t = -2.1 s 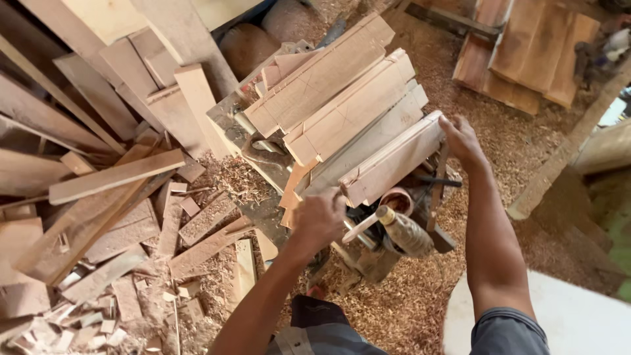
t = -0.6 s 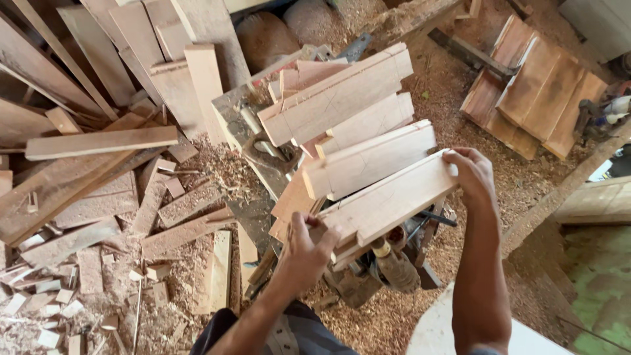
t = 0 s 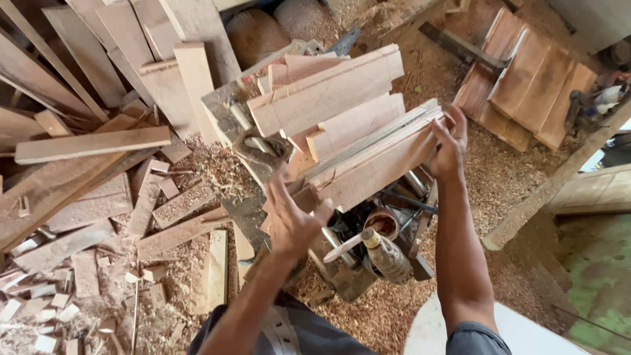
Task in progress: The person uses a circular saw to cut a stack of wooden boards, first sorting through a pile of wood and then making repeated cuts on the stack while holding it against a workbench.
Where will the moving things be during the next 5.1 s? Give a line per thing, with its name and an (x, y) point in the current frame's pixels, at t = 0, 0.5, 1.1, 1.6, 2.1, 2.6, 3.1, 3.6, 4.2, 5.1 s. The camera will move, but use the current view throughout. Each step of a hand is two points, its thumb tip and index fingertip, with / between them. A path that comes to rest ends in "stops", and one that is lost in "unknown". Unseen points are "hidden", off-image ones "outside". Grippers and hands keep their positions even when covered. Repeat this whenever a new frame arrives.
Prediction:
stack of pale notched boards: (373, 153) (395, 143) (292, 196) (145, 313) outside outside outside outside outside outside
pair of pinkish notched boards: (383, 172) (405, 161) hidden hidden hidden hidden hidden hidden hidden hidden
small bundle of notched boards: (327, 92) (327, 92) (362, 115) (391, 134) (379, 109) (218, 114) outside outside hidden hidden
left hand: (320, 197)/(288, 168) (324, 211)/(299, 169) (264, 298)/(246, 218) (183, 342)/(163, 299) outside outside outside outside outside outside
right hand: (434, 123)/(451, 106) (485, 118)/(510, 99) (325, 152)/(341, 104) (397, 139)/(386, 114) (399, 117)/(374, 108) (189, 211)/(174, 187) outside outside outside outside

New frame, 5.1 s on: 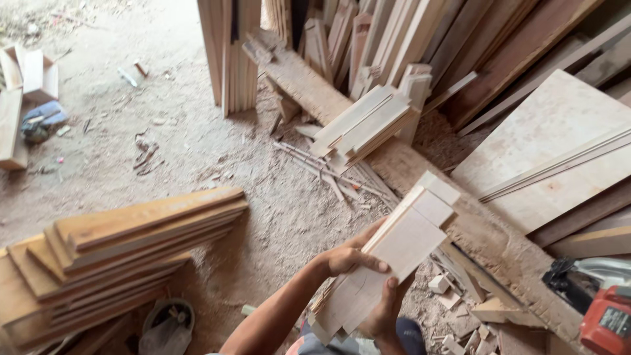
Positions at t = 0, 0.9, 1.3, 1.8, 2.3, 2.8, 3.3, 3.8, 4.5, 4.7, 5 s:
red circular saw: (599, 306) (599, 306) outside outside outside (505, 341) (513, 284) (508, 289) (518, 281) (525, 275) (531, 273)
stack of pale notched boards: (385, 256) (384, 252) (412, 223) (459, 240) (464, 246) (461, 240) (460, 224) (457, 220) stops
left hand: (383, 271)/(394, 214) (392, 260)/(421, 229) (407, 229)/(447, 204) (468, 242)/(511, 252) (481, 247)/(498, 244) (480, 244)/(505, 237) (494, 248)/(513, 234) (493, 246)/(512, 234) (489, 246)/(511, 236) (488, 247)/(512, 236) (482, 247)/(510, 238)
right hand: (395, 279)/(412, 254) (567, 240)/(596, 224) outside outside outside (496, 336)/(506, 350) (504, 277)/(508, 289) (499, 287)/(503, 297) (512, 278)/(519, 290) (519, 273)/(527, 284) (525, 270)/(533, 281)

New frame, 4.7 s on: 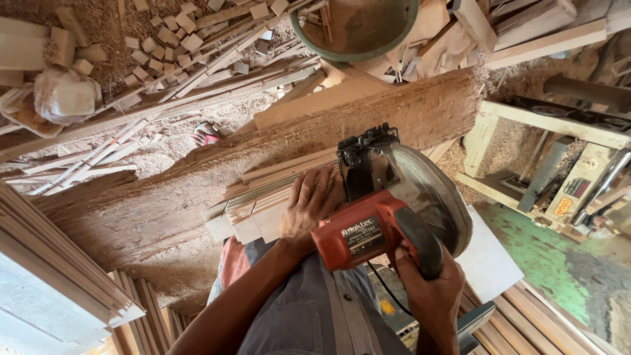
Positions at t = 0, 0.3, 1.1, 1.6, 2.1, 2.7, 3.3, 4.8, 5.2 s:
red circular saw: (392, 209) (393, 204) (431, 236) (492, 268) (434, 253) (407, 235) (406, 226) (405, 185) (470, 240)
pair of pinkish notched boards: (294, 203) (294, 201) (308, 196) (314, 180) (330, 210) (316, 206) (314, 203) (311, 203) (328, 198)
left hand: (341, 204)/(338, 173) (338, 208)/(338, 173) (342, 212)/(336, 175) (316, 207)/(303, 161) (359, 213)/(348, 182) (355, 205)/(352, 182) (355, 203)/(351, 179) (346, 208)/(347, 178) (357, 214)/(352, 178)
right hand: (402, 251)/(410, 238) (401, 244)/(410, 233) (448, 270)/(461, 255) (496, 294)/(504, 288) (439, 287)/(448, 271) (414, 270)/(420, 260) (413, 266)/(420, 252) (416, 232)/(429, 223) (486, 275)/(497, 261)

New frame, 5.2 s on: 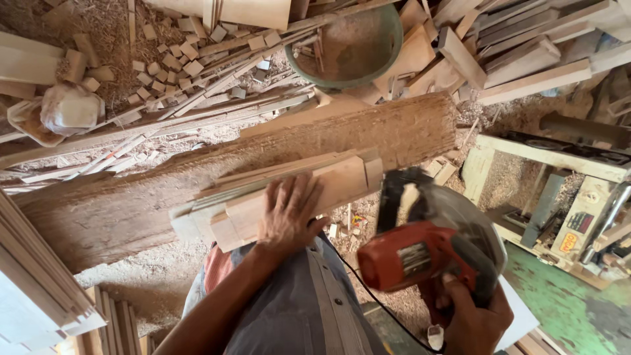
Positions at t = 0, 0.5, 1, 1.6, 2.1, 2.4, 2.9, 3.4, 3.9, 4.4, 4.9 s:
red circular saw: (434, 242) (471, 266) (452, 270) (374, 240) (366, 227) (366, 221) (363, 214) (356, 183) (449, 261) (444, 269) (378, 240)
pair of pinkish notched boards: (298, 199) (245, 221) (295, 223) (282, 209) (278, 206) (279, 202) (276, 204) (272, 205) (295, 203) (303, 211) (287, 211)
left hand: (327, 216)/(321, 179) (256, 220)/(252, 212) (315, 240)/(307, 213) (323, 210)/(307, 183) (320, 208)/(313, 178) (318, 206)/(313, 178) (317, 205)/(312, 175) (328, 224)/(313, 181) (301, 223)/(314, 184) (315, 232)/(302, 184) (325, 209)/(309, 175)
right hand: (448, 276)/(459, 262) (480, 293)/(491, 279) (457, 302)/(467, 289) (377, 276)/(386, 260) (373, 266)/(382, 251) (371, 261)/(381, 245) (369, 253)/(377, 241) (363, 226)/(375, 215) (455, 291)/(464, 285) (450, 303)/(462, 293) (382, 277)/(390, 260)

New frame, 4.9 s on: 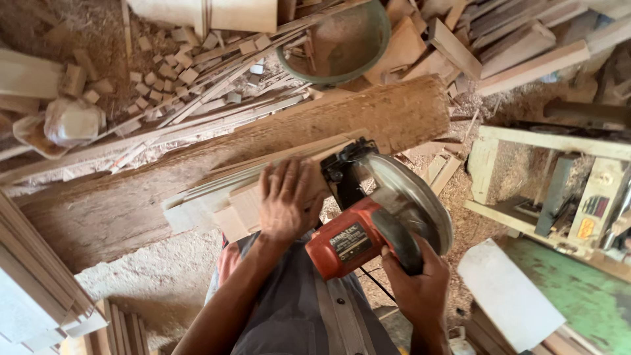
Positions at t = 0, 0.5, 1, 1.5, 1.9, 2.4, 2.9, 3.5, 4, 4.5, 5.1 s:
red circular saw: (380, 217) (372, 208) (370, 202) (368, 196) (364, 187) (356, 161) (427, 237) (440, 240) (441, 225) (442, 227) (413, 211)
pair of pinkish notched boards: (288, 195) (281, 194) (282, 193) (282, 191) (281, 189) (279, 191) (294, 189) (289, 182) (323, 207) (282, 216) (10, 275)
left hand: (325, 192)/(308, 159) (321, 189)/(312, 157) (321, 189)/(312, 159) (321, 189)/(313, 158) (319, 188)/(311, 157) (326, 205)/(310, 162) (322, 203)/(304, 158) (306, 186)/(274, 171) (360, 221)/(294, 211) (274, 216)/(269, 201) (29, 258)/outside
right hand: (386, 252)/(393, 236) (381, 245)/(390, 230) (380, 241)/(389, 228) (377, 236)/(385, 222) (375, 227)/(383, 215) (366, 198)/(376, 190) (435, 263)/(445, 256) (433, 260)/(446, 245) (433, 249)/(444, 227) (431, 250)/(438, 225) (409, 234)/(408, 218)

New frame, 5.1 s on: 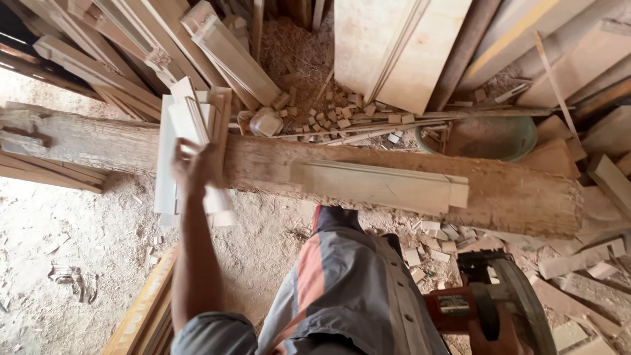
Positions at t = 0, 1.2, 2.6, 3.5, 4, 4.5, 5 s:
red circular saw: (488, 306) (477, 308) (410, 204) (413, 189) (412, 185) (410, 174) (410, 173)
stack of pale notched boards: (380, 184) (380, 184) (331, 173) stops
pair of pinkish notched boards: (200, 148) (165, 156) stops
left hand: (214, 145)/(194, 141) (290, 166)/(286, 149) (379, 191)/(386, 162) (371, 192)/(386, 164) stops
right hand: (473, 328)/(479, 310) (466, 332)/(488, 326) (401, 228)/(413, 225) (403, 214)/(414, 211) (401, 211)/(411, 207) (428, 191)/(409, 202) (427, 192)/(412, 201)

